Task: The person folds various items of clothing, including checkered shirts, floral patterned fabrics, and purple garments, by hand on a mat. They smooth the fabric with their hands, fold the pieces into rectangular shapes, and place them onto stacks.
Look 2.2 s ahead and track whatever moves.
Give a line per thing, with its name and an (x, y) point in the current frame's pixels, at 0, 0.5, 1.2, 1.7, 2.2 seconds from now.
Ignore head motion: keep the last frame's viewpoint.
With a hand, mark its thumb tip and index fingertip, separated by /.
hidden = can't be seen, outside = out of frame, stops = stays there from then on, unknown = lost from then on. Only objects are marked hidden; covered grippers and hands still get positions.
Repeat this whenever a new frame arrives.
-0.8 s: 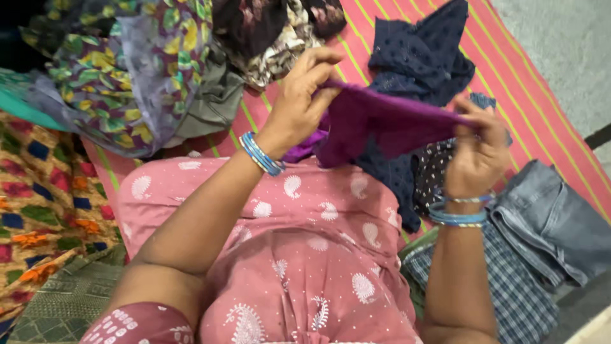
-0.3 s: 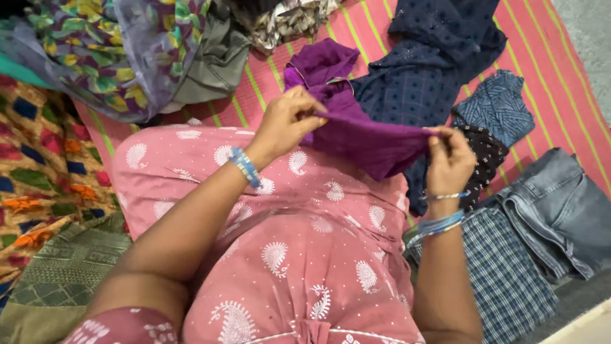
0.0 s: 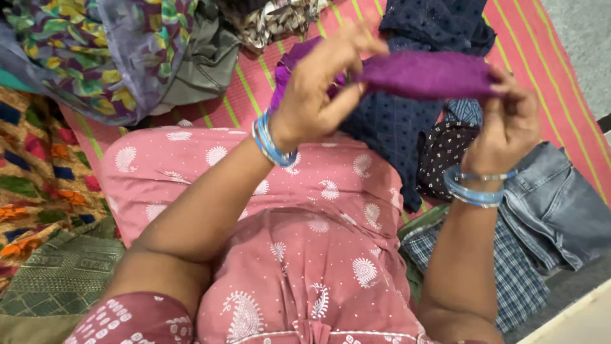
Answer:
purple blouse: (391, 76) (339, 126) (336, 124) (327, 126) (326, 128)
left hand: (354, 101)/(366, 79) (342, 209)/(346, 199) (329, 107)/(326, 90) (167, 80)/(172, 83) (270, 95)/(271, 84)
right hand: (489, 100)/(490, 97) (423, 186)/(419, 178) (350, 172)/(342, 166) (359, 173)/(352, 164) (361, 173)/(354, 165)

